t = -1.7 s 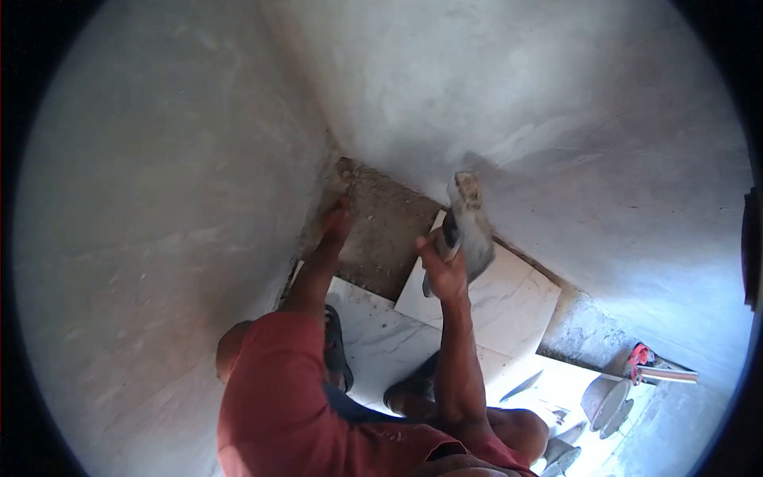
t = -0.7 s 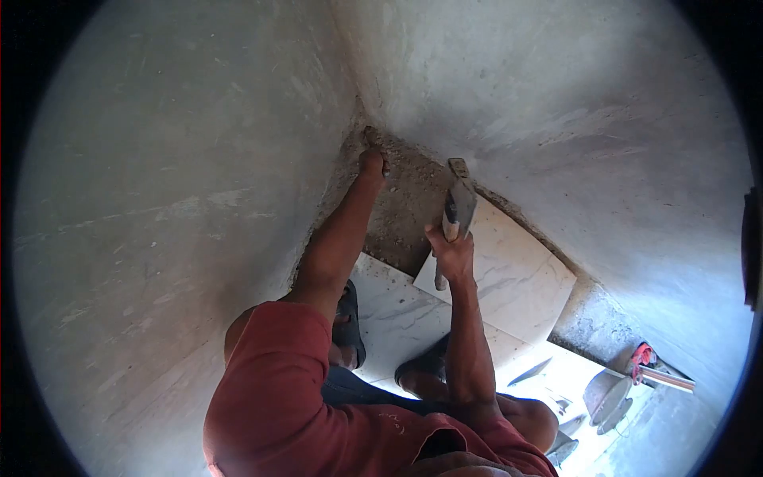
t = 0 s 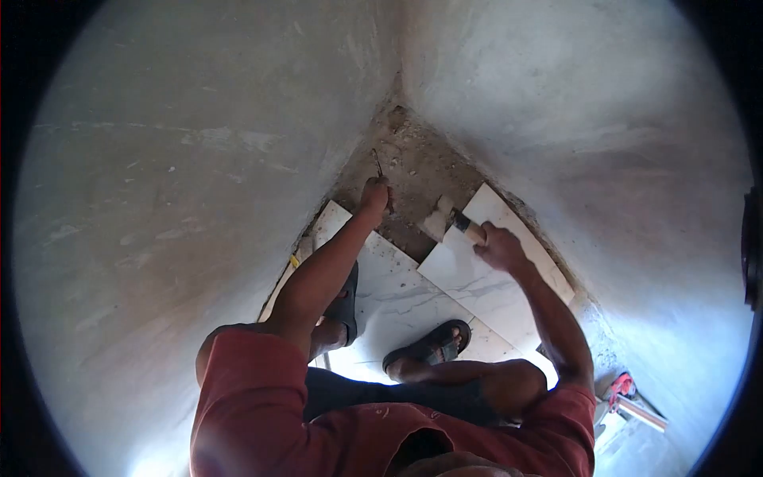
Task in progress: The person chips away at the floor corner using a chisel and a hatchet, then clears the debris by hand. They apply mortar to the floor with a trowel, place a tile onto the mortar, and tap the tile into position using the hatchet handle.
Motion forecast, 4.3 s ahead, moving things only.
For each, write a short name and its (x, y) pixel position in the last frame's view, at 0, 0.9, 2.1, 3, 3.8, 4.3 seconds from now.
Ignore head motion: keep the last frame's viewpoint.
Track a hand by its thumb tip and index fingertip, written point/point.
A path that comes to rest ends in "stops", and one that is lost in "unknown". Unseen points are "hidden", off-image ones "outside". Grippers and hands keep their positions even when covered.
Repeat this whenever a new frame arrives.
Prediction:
hatchet with wooden handle: (461, 223) (427, 299) (422, 157) (441, 162) (435, 211) (443, 221)
thin metal chisel: (381, 176) (384, 190) (400, 130) (396, 129) (402, 167) (392, 151)
left hand: (385, 178)/(389, 183) (390, 191)/(389, 198) (388, 119)/(396, 117) (387, 120)/(395, 118) (404, 166)/(410, 171) (394, 147)/(402, 148)
right hand: (479, 246)/(485, 231) (442, 314)/(444, 304) (417, 171)/(426, 170) (407, 176)/(411, 180) (412, 227)/(413, 232) (419, 235)/(424, 241)

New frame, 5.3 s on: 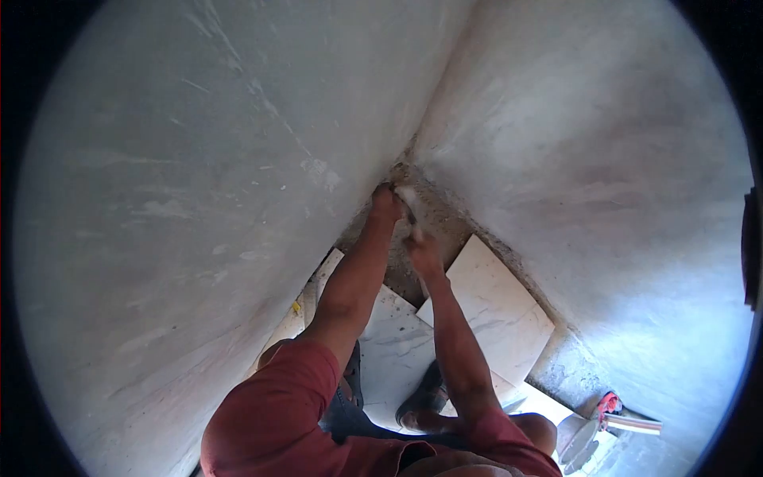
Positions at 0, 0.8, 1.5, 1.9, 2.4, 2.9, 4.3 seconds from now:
hatchet with wooden handle: (411, 222) (416, 222) (453, 251) (459, 263) (457, 253) (431, 226) (437, 231)
thin metal chisel: (391, 191) (395, 188) (400, 215) (399, 191) (403, 193) (402, 184) (402, 185)
left hand: (394, 175)/(401, 174) (391, 175)/(398, 173) (404, 210)/(411, 219) (403, 187)/(410, 192) (401, 180)/(405, 183) (398, 173)/(401, 174) (398, 173)/(405, 171)
right hand: (417, 241)/(419, 244) (411, 234)/(414, 232) (431, 269)/(434, 275) (438, 277)/(441, 285) (435, 266)/(438, 273) (416, 240)/(421, 240) (420, 235)/(420, 239)

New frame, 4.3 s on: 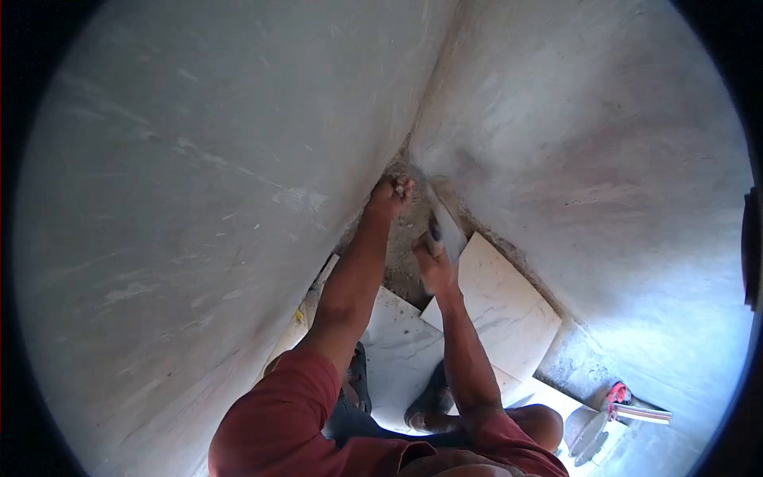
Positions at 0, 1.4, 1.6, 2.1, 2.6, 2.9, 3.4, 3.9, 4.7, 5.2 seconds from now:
hatchet with wooden handle: (436, 236) (476, 288) (426, 252) (453, 266) (482, 290) (463, 268) (479, 284) (432, 253) (450, 284) (453, 286)
thin metal chisel: (399, 187) (412, 210) (412, 206) (411, 213) (415, 210) (417, 205) (419, 206) (416, 203) (400, 230) (397, 243)
left hand: (395, 174)/(401, 172) (407, 196)/(415, 203) (407, 194)/(415, 201) (410, 202)/(416, 208) (411, 203)/(418, 208) (414, 198)/(423, 204) (413, 200)/(423, 201) (415, 196)/(424, 196) (400, 220)/(410, 225) (404, 228)/(405, 231)
right hand: (419, 241)/(419, 245) (439, 270)/(441, 269) (405, 270)/(406, 270) (426, 269)/(424, 266) (443, 270)/(442, 267) (436, 266)/(435, 264) (449, 266)/(447, 266) (417, 260)/(417, 263) (429, 294)/(429, 296) (433, 297)/(434, 297)

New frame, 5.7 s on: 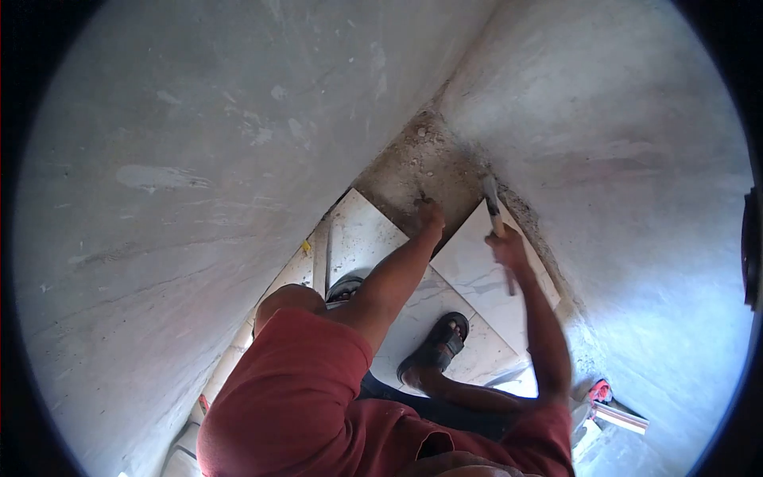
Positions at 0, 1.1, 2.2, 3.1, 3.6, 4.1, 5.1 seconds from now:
hatchet with wooden handle: (496, 218) (451, 392) hidden hidden hidden hidden hidden
thin metal chisel: (426, 202) (489, 273) (403, 326) stops
pointed trowel with wooden handle: (505, 379) (505, 379) (495, 215) (451, 167) (452, 161) (442, 180) (521, 296)
left hand: (434, 197)/(431, 202) (485, 274)/(479, 272) (398, 317)/(396, 314) (402, 183)/(390, 166) (415, 175)/(402, 147) (431, 173)/(415, 148) (449, 214)/(446, 209)
right hand: (489, 238)/(494, 236) (444, 401)/(448, 409) (499, 255)/(506, 234) (466, 204)/(467, 187) (468, 192)/(463, 189) (451, 213)/(445, 206) (508, 332)/(503, 321)

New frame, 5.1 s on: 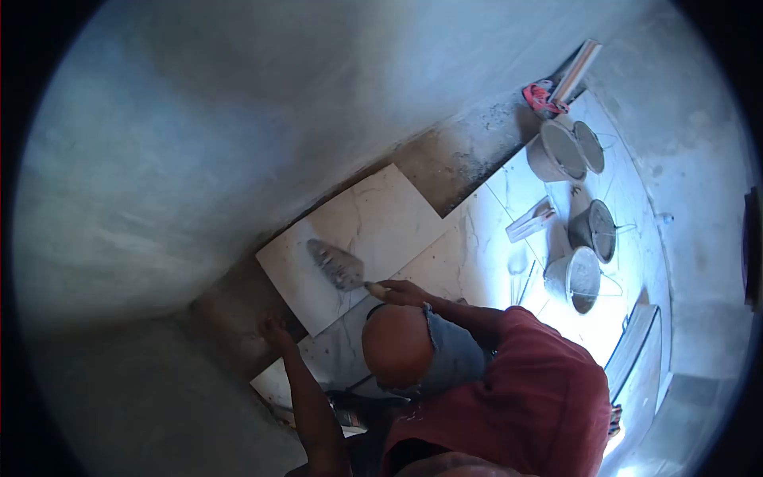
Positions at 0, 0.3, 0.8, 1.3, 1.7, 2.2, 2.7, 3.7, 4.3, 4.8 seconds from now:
white marble-patterned tile: (348, 242) (348, 242) (348, 242) (348, 242) (348, 242) (348, 242) (348, 242) (350, 243) (326, 276) (285, 285)
pointed trowel with wooden handle: (343, 270) (424, 214) (452, 187) (455, 203) (459, 202) (478, 219) (522, 215) (511, 237) stops
left hand: (267, 315)/(266, 311) (283, 306)/(281, 303) (291, 314)/(291, 311) (292, 312)/(294, 312) (291, 313)/(294, 313) (291, 314)/(294, 314) (289, 311)/(292, 311) (292, 310)/(289, 309) (265, 344)/(274, 346) (227, 351)/(231, 358)
right hand: (382, 292)/(375, 284) (448, 247)/(442, 239) (464, 221)/(458, 217) (463, 235)/(458, 230) (465, 233)/(460, 230) (478, 247)/(474, 243) (506, 244)/(517, 236) (425, 201)/(434, 190) (382, 222)/(389, 227) (337, 236)/(339, 239)

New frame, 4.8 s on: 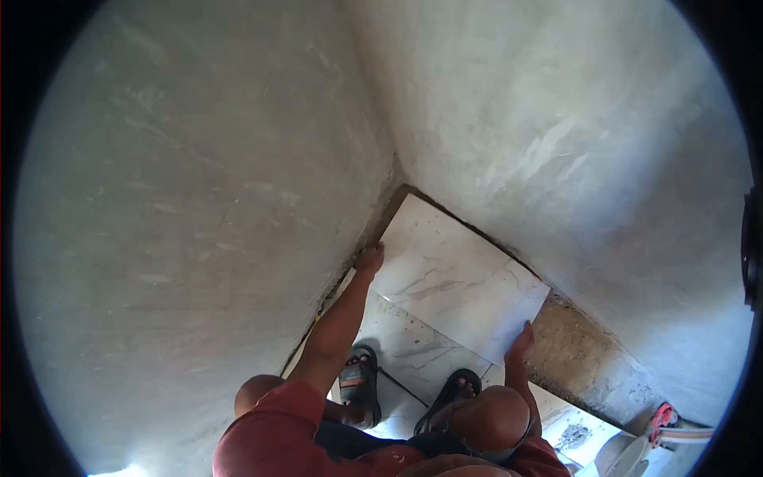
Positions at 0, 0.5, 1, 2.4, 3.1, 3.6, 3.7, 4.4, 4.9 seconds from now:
white marble-patterned tile: (459, 277) (452, 273) (452, 271) (446, 276) (446, 272) (445, 276) (451, 285) (477, 314) (469, 315)
left hand: (380, 240)/(370, 243) (378, 245)/(373, 248) (381, 243)/(372, 238) (400, 306)/(389, 287) (401, 297)/(385, 281) (379, 279)/(387, 281) (382, 288)/(390, 292) (413, 327)/(416, 335) (414, 333)/(413, 345)
right hand: (528, 318)/(523, 319) (521, 311)/(517, 313) (523, 309)/(516, 310) (525, 309)/(518, 312) (526, 304)/(516, 311) (525, 310)/(518, 318) (529, 320)/(520, 327) (545, 346)/(546, 353) (529, 425)/(531, 425)

